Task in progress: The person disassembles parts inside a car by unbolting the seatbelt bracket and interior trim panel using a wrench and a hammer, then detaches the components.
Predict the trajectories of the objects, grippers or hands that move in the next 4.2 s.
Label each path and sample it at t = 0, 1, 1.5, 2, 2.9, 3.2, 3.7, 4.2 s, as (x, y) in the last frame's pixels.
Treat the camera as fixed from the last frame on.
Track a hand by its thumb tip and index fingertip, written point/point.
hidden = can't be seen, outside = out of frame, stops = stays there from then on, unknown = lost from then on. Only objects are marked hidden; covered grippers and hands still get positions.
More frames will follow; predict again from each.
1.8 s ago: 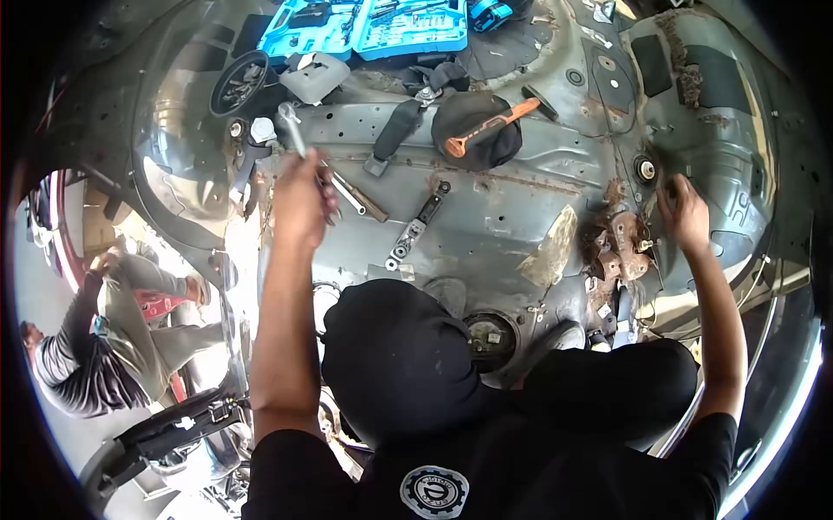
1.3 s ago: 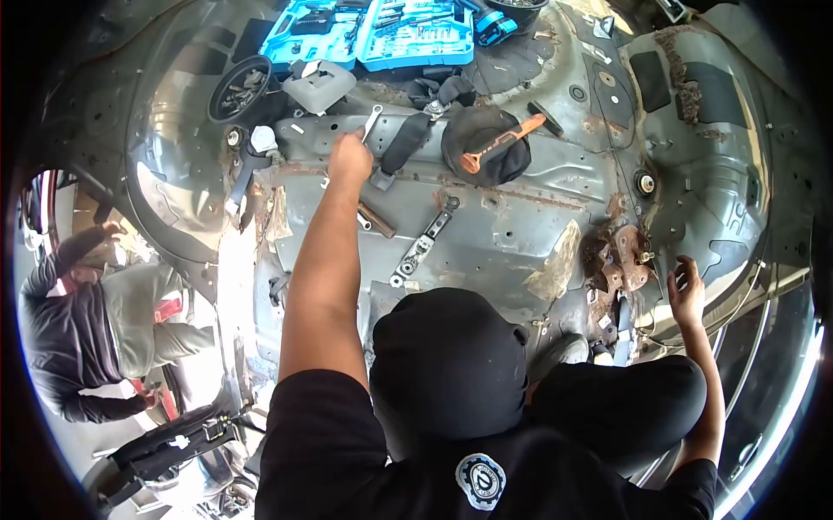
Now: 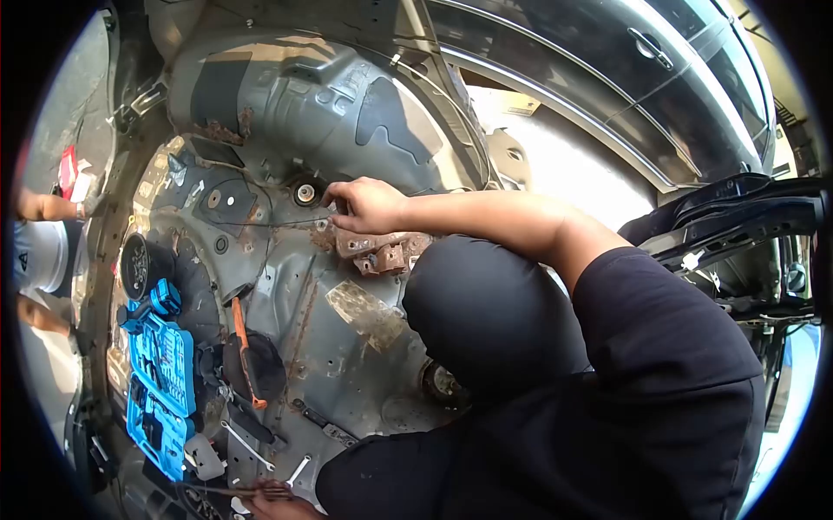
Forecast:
rusty metal pry tool: (232, 491) (354, 179) (363, 177) (366, 173) (350, 196) (319, 252) (283, 331) (187, 392)
left hand: (240, 481)/(228, 474) (375, 189)/(366, 190) (376, 180)/(374, 185) (384, 178)/(380, 179) (369, 204)/(365, 201) (348, 205)/(368, 204) (267, 285)/(279, 274) (199, 392)/(208, 401)
right hand: (334, 221)/(331, 203) (343, 147)/(353, 158) (340, 150)/(352, 159) (341, 144)/(351, 157) (303, 175)/(295, 166) (310, 316)/(299, 311) (331, 410)/(328, 407) (325, 371)/(309, 363)

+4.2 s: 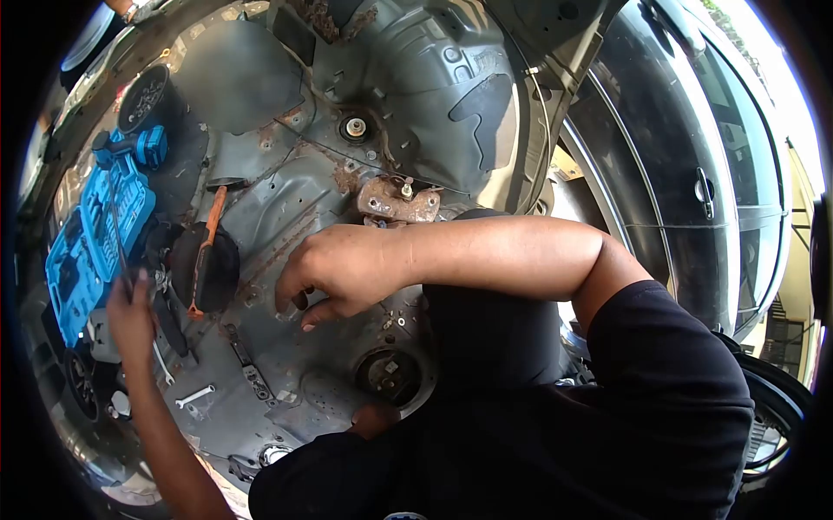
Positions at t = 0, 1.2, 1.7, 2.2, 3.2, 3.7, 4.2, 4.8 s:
rusty metal pry tool: (125, 263) (189, 392) stops
left hand: (140, 271)/(144, 284) (257, 436)/(244, 437) unknown
right hand: (315, 326)/(298, 308) (392, 98)/(376, 87) (405, 96)/(380, 85) (400, 100)/(374, 95) (394, 101)/(380, 93) (388, 97)/(378, 90) (385, 97)/(378, 90) (397, 40)/outside

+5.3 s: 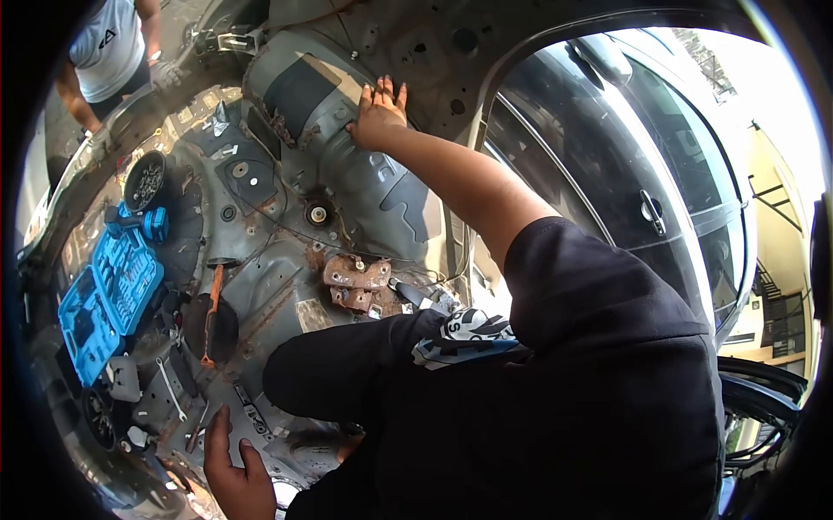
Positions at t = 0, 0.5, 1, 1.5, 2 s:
left hand: (248, 443)/(225, 423) (254, 457)/(229, 421) (256, 436)/(235, 415) (240, 417)/(212, 383) (160, 472)/(104, 443)
right hand: (350, 124)/(369, 84) (328, 139)/(349, 98) (333, 160)/(324, 138) stops

